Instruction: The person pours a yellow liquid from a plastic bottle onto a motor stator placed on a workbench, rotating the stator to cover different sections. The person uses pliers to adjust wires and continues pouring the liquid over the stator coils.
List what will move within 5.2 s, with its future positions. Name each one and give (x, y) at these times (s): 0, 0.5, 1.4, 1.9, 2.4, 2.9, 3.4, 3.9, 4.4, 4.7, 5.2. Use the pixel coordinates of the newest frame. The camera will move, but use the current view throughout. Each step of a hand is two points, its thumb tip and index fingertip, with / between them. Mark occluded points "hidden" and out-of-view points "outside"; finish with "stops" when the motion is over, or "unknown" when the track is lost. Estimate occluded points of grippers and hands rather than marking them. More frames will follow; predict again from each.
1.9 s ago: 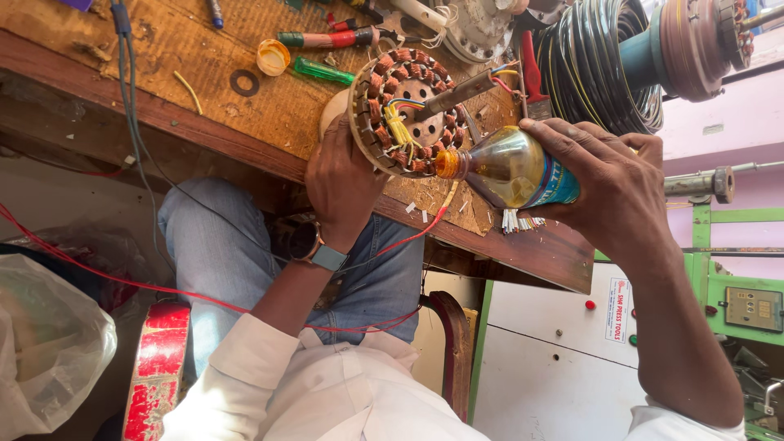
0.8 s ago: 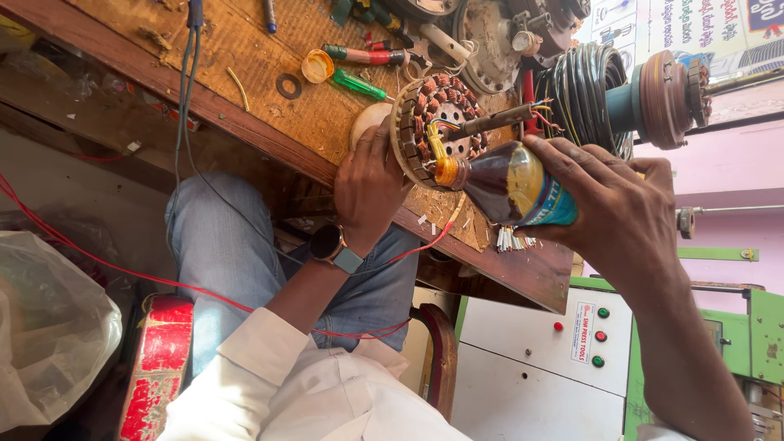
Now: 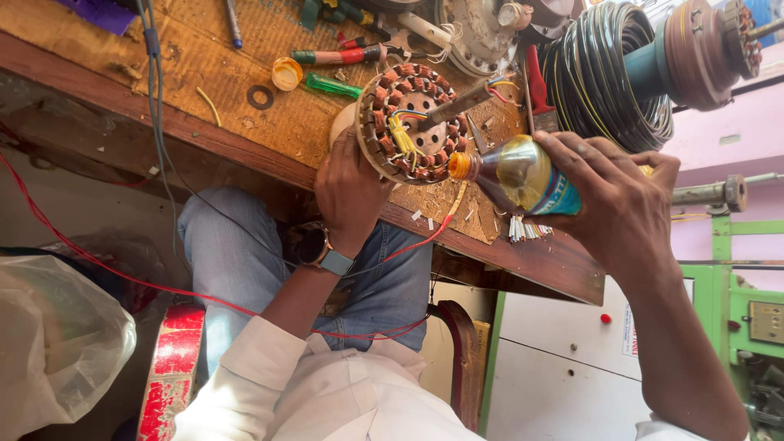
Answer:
plastic bottle of yellow liquid with blue label: (545, 178) (542, 183) (626, 233) stops
motor stator with copper coils and shaft: (414, 124) (395, 125) (339, 117) (354, 120) (347, 118) (379, 123) (378, 123) (383, 123) (383, 125) (381, 124) (374, 124)
metal scissors: (478, 137) (478, 137) (478, 137) (478, 137) (478, 137) (478, 137) (520, 198) (470, 189) (464, 181) (472, 178) (467, 184)
off-white plastic spool: (345, 126) (330, 137) (357, 179) (353, 184) (353, 188) (371, 183) hidden hidden hidden hidden hidden
left hand: (402, 169)/(368, 127) (388, 168)/(353, 127) (346, 171)/(318, 148) (345, 170)/(336, 146) (343, 176)/(331, 155) (368, 166)/(342, 146) (363, 169)/(336, 133) (368, 171)/(342, 153) (369, 170)/(340, 140) (367, 172)/(337, 140) (362, 172)/(329, 140)
right hand: (521, 221)/(541, 139) (517, 224)/(566, 149) (622, 266)/(656, 277) (519, 183)/(520, 179) (515, 207)/(519, 198) (487, 173)/(490, 156) (528, 200)/(494, 183) (480, 188)/(454, 155) (476, 178)/(444, 169) (484, 175)/(457, 156) (476, 189)/(447, 169)

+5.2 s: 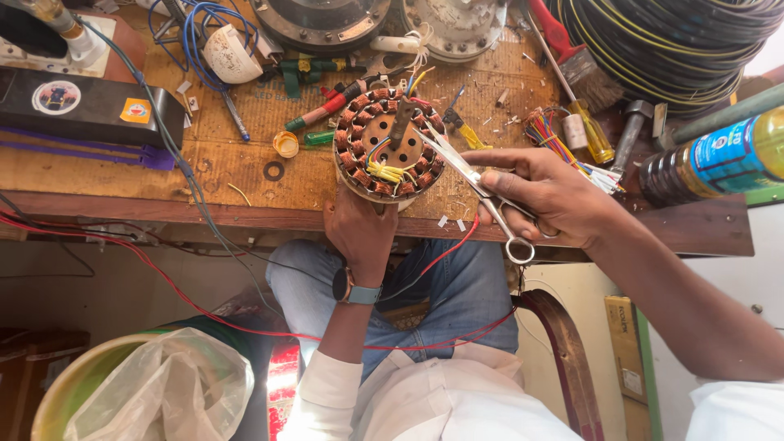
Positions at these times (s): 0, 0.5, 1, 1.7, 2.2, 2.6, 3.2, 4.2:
metal scissors: (472, 179) (461, 182) (476, 174) (540, 147) stops
right hand: (488, 178)/(460, 165) (480, 178)/(453, 167) (496, 162)/(471, 148) (570, 105)/(572, 91) (412, 112)/(400, 82) (436, 97)/(427, 81) (434, 105)/(432, 96) (420, 123)/(427, 98)

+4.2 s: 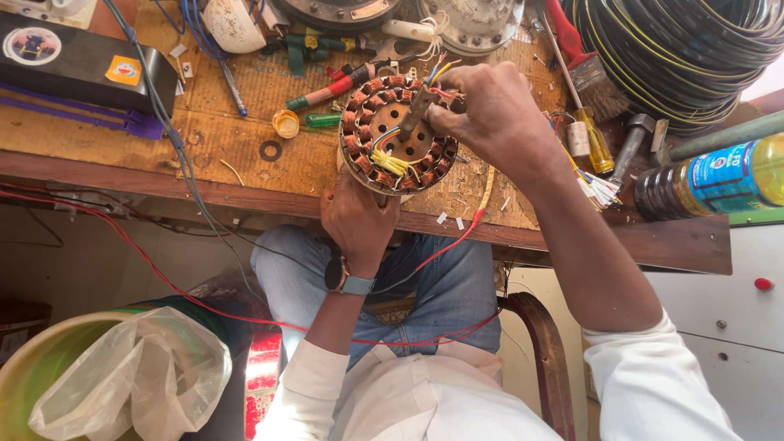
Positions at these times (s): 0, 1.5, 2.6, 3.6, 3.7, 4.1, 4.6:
motor stator with copper coils and shaft: (398, 135) (378, 137) (376, 139) (379, 136) (382, 133) (394, 131) (394, 131)
off-white plastic spool: hidden (408, 191) (406, 193) (409, 188) (405, 188) (383, 154) (383, 154)
left hand: (396, 182)/(362, 163) (381, 185)/(348, 169) (381, 187)/(346, 176) (379, 188)/(351, 174) (382, 183)/(352, 178) (384, 204)/(351, 182) (368, 114)/(353, 65)
right hand: (429, 115)/(438, 91) (500, 131)/(454, 119) (450, 150)/(425, 180) (522, 151)/(503, 167) (510, 166)/(501, 179) (483, 184)/(485, 183) (482, 184)/(483, 181)

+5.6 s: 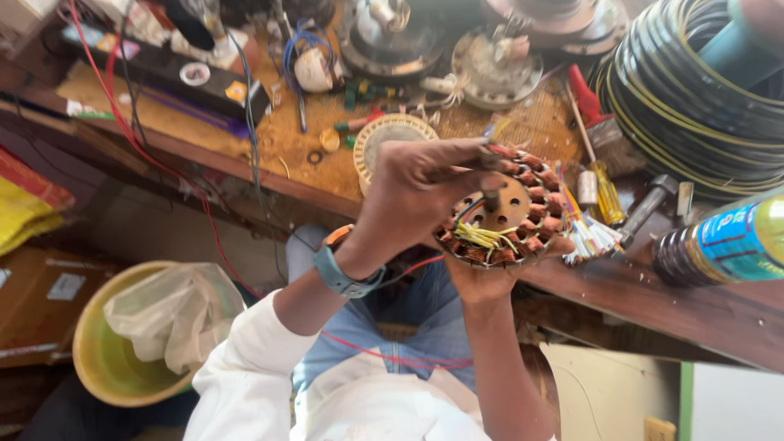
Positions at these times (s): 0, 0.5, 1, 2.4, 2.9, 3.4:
motor stator with copper coils and shaft: (500, 208) (508, 168) (448, 122) (397, 145) stops
left hand: (491, 168)/(496, 144) (356, 189)/(352, 145) (299, 285)/(299, 275) (339, 262)/(342, 252) (363, 198)/(359, 176) (356, 197)/(346, 172)
right hand: (568, 246)/(513, 172) (561, 191)/(543, 105) (446, 136)/(460, 66) (484, 233)/(492, 205) unknown

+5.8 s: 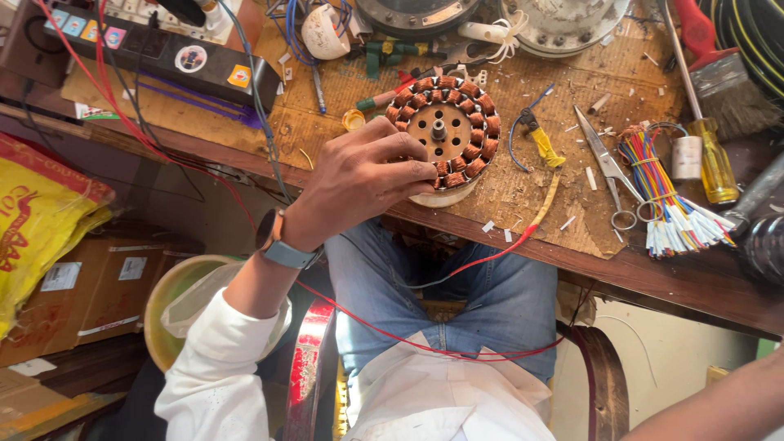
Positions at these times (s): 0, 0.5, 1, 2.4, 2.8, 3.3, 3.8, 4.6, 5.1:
plastic bottle of yellow liquid with blue label: (766, 251) (766, 251) hidden outside (588, 6) (733, 49) outside outside (735, 64)
motor stator with copper coils and shaft: (441, 132) (439, 131) (440, 131) (467, 124) (467, 124) (458, 128) (451, 132) (472, 142) (471, 144)
off-white plastic spool: (443, 195) (443, 195) (443, 195) (443, 195) (443, 195) (446, 186) (462, 195) (460, 202) (453, 201)
left hand: (426, 187)/(433, 169) (413, 194)/(432, 175) (415, 198)/(435, 176) (454, 319)/(443, 317) (435, 288)/(428, 285) (458, 188)/(425, 142) (465, 182)/(444, 155) (462, 184)/(456, 149) (451, 184)/(456, 154)

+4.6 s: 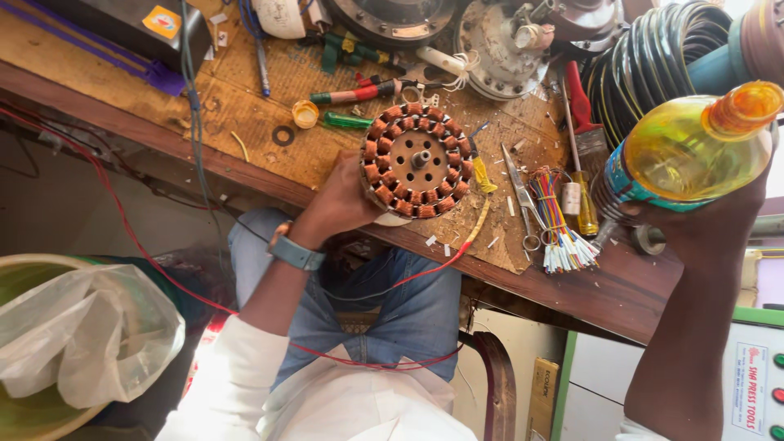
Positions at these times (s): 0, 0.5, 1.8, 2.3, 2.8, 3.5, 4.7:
plastic bottle of yellow liquid with blue label: (680, 157) (625, 140) (524, 86) (527, 78) (553, 97) (568, 153) (527, 163)
motor stator with copper coils and shaft: (415, 160) (415, 162) (430, 157) stops
off-white plastic spool: (390, 216) (383, 214) (404, 201) (398, 188) (394, 186) (394, 200) (392, 188)
left hand: (399, 199)/(398, 164) (389, 198)/(398, 169) (415, 201)/(400, 162) (418, 198)/(404, 153) (415, 206)/(404, 165) stops
right hand: (619, 209)/(717, 129) (579, 195)/(661, 99) (525, 142)/(490, 38) (535, 126)/(490, 33) (552, 154)/(519, 49) (572, 207)/(538, 104) (548, 220)/(485, 115)

